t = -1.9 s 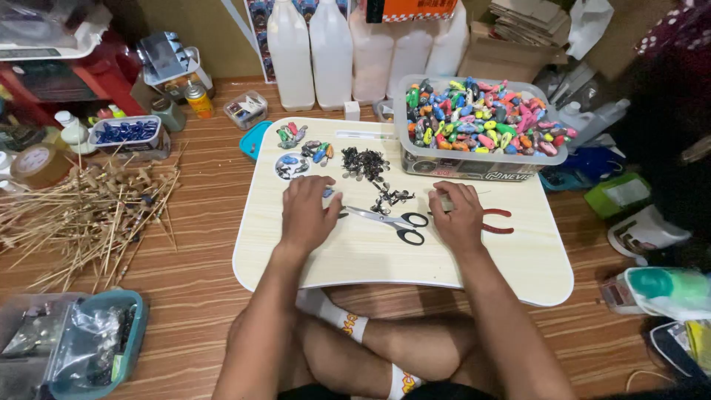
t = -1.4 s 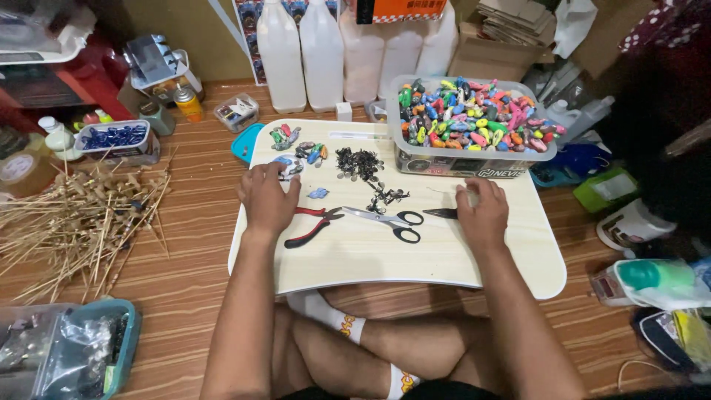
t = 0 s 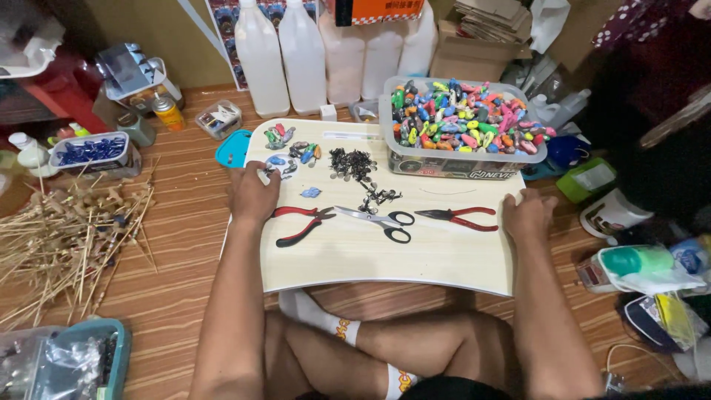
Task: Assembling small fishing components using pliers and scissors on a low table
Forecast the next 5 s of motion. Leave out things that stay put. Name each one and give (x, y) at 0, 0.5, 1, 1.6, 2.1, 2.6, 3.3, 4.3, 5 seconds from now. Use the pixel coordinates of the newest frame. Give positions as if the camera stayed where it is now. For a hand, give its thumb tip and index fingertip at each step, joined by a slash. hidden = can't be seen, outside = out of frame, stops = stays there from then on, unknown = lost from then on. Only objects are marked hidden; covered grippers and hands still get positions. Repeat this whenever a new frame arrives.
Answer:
red and black handled pliers: (306, 222) (306, 222) (310, 214) (374, 191) (405, 176) (341, 152) (345, 148) (348, 163) (363, 172)
left hand: (278, 173)/(265, 168) (366, 193)/(365, 178) (325, 221)/(322, 208) (377, 170)/(386, 168) (406, 211)/(404, 175) (365, 169)/(366, 157) (376, 183)/(372, 169) (382, 192)/(383, 179) (385, 196)/(388, 185)
right hand: (507, 197)/(520, 193) (397, 224)/(403, 211) (409, 228)/(412, 217) (397, 221)/(401, 196) (413, 195)/(417, 182) (382, 207)/(383, 199) (393, 192)/(393, 188) (401, 186)/(400, 177) (407, 188)/(404, 177)

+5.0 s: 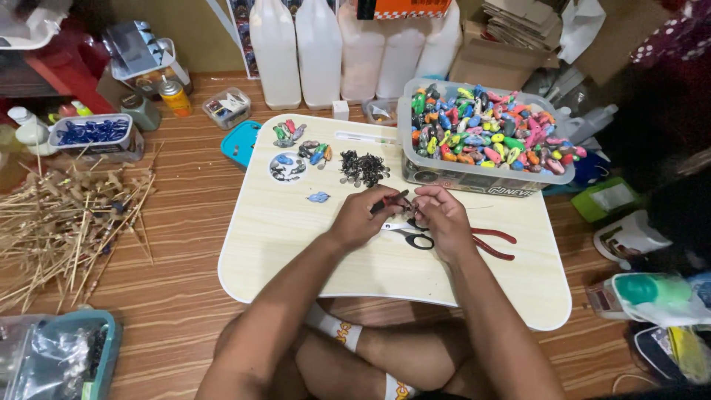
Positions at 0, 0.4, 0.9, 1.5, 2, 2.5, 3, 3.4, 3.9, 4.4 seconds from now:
red and black handled pliers: (388, 202) (388, 202) (387, 199) (382, 199) (392, 188) (393, 192) (391, 191) (374, 178) (355, 167) (355, 168)
black-handled scissors: (404, 231) (404, 231) (404, 231) (404, 231) (404, 231) (404, 231) (404, 231) (394, 220) (402, 226) (455, 196)
small black fishing hook with spinner: (410, 207) (406, 205) (406, 204) (405, 196) (426, 191) (422, 190) (419, 191) (399, 178) (385, 167) (385, 168)
left hand: (397, 211)/(401, 199) (395, 210)/(394, 196) (396, 206)/(395, 194) (395, 208)/(395, 206) (393, 197)/(399, 195) (395, 197)/(396, 200) (392, 197)/(390, 201) (379, 186)/(372, 188) (363, 168)/(358, 169) (366, 172)/(359, 173)
right hand: (421, 202)/(418, 190) (417, 202)/(415, 191) (410, 209)/(411, 190) (410, 202)/(406, 188) (432, 196)/(434, 202) (427, 197)/(427, 203) (423, 196)/(424, 202) (411, 226)/(418, 218) (425, 238)/(426, 228) (478, 213)/(479, 201)

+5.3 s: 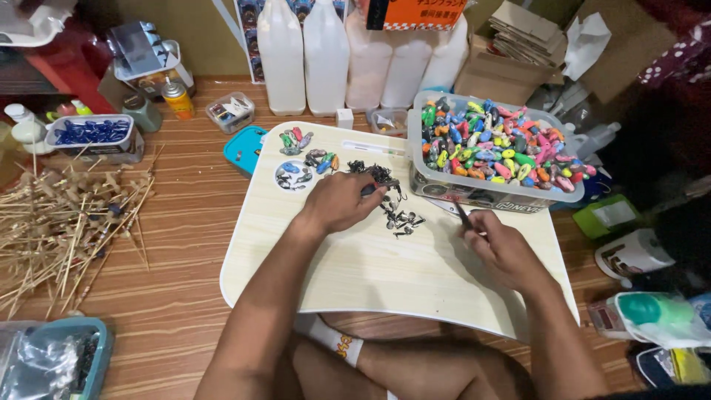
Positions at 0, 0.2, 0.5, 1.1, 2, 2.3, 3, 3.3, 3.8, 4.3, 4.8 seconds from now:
red long-nose pliers: (467, 221) (446, 203) (433, 211) (446, 222) (436, 223) (437, 221) (402, 236) (396, 222) (398, 206) (406, 210) (404, 213)
small black fishing hook with spinner: (398, 191) (397, 187) (396, 181) (402, 207) (406, 208) (406, 204) (399, 184) (399, 183) (398, 177) stops
left hand: (380, 192)/(370, 195) (377, 187)/(368, 191) (376, 181)/(368, 185) (384, 202)/(375, 203) (385, 208)/(377, 202) (384, 201)/(379, 201) (382, 187)/(376, 185) (382, 185)/(374, 189) (385, 180)/(374, 182) stops
right hand: (469, 237)/(470, 222) (451, 206)/(439, 189) (428, 226)/(426, 185) (459, 234)/(444, 218) (452, 233)/(444, 219) (449, 232)/(439, 218) (412, 253)/(413, 201) (407, 237)/(413, 189) (407, 225)/(408, 186) (412, 223)/(410, 185) (416, 221)/(413, 182)

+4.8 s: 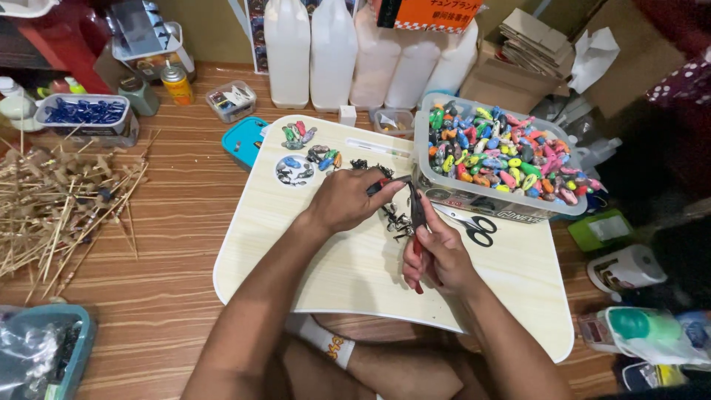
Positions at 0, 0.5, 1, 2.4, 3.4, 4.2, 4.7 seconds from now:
red and black handled pliers: (380, 184) (365, 176) (369, 181) (374, 184) (366, 180) (371, 182) (365, 177)
red long-nose pliers: (419, 227) (420, 238) (414, 235) (416, 231) (424, 236) (416, 235) (436, 238)
small black fishing hook with spinner: (410, 182) (395, 179) (399, 183) (402, 185) (398, 182) (399, 186) (395, 179)
left hand: (399, 185)/(380, 189) (385, 177)/(365, 181) (389, 182)/(371, 185) (392, 183)/(372, 194) (384, 176)/(364, 189) (389, 181)/(369, 192) (384, 175)/(364, 187)
right hand: (422, 229)/(422, 189) (420, 245)/(425, 195) (416, 241)/(415, 195) (405, 245)/(412, 190) (422, 243)/(422, 193) (414, 243)/(413, 196) (434, 261)/(414, 222)

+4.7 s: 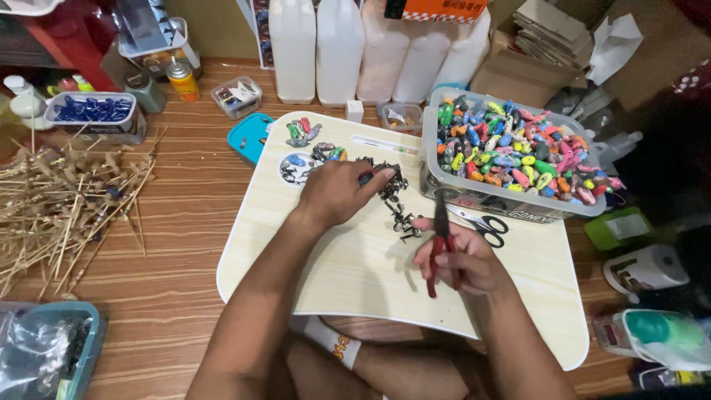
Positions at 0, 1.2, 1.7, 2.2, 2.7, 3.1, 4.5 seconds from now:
red and black handled pliers: (369, 176) (383, 247) (375, 249) stops
red long-nose pliers: (442, 238) (500, 181) (494, 180) (469, 186) (444, 208) (442, 216) (429, 220)
small black fishing hook with spinner: (400, 178) hidden hidden (425, 210) (403, 187) (407, 190) (398, 195)
left hand: (389, 174)/(368, 185) (378, 269)/(379, 248) (401, 238)/(403, 223) (413, 201)/(420, 201) (399, 200)/(413, 178) (400, 204)/(413, 182) (390, 200)/(410, 185)
right hand: (440, 261)/(419, 221) (473, 183)/(469, 192) (465, 188)/(459, 194) (440, 198)/(437, 204) (437, 225)/(436, 201) (443, 234)/(435, 208) (426, 239)/(417, 222)

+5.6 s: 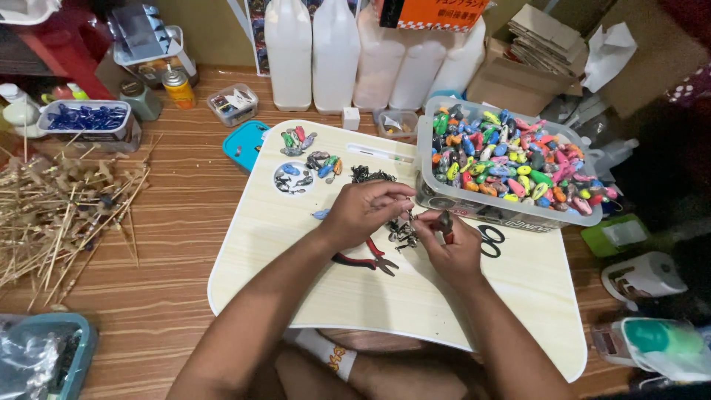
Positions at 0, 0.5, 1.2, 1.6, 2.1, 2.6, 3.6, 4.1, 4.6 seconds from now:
red long-nose pliers: (446, 227) (446, 224) (479, 220) (458, 232) (480, 224) (493, 221) (477, 208) (476, 207) (466, 211)
small black fishing hook with spinner: (410, 214) (410, 214) (457, 220) (434, 234) (461, 226) (459, 230) hidden hidden hidden
small black fishing hook with spinner: hidden hidden hidden hidden hidden (414, 236) (431, 220) (427, 213) (420, 216)
left hand: (405, 207)/(413, 192) (403, 205)/(410, 194) (379, 210)/(387, 202) (410, 228)/(416, 220) (424, 253)/(429, 234) (420, 242)/(427, 232) (419, 233)/(426, 205) (415, 223)/(419, 205) (413, 211)/(415, 196)
right hand: (414, 224)/(419, 219) (415, 225)/(419, 218) (454, 226)/(454, 220) (429, 245)/(432, 235) (465, 236)/(472, 235) (473, 224)/(475, 223) (445, 215)/(446, 213) (444, 218)/(446, 213) (434, 225)/(440, 217)

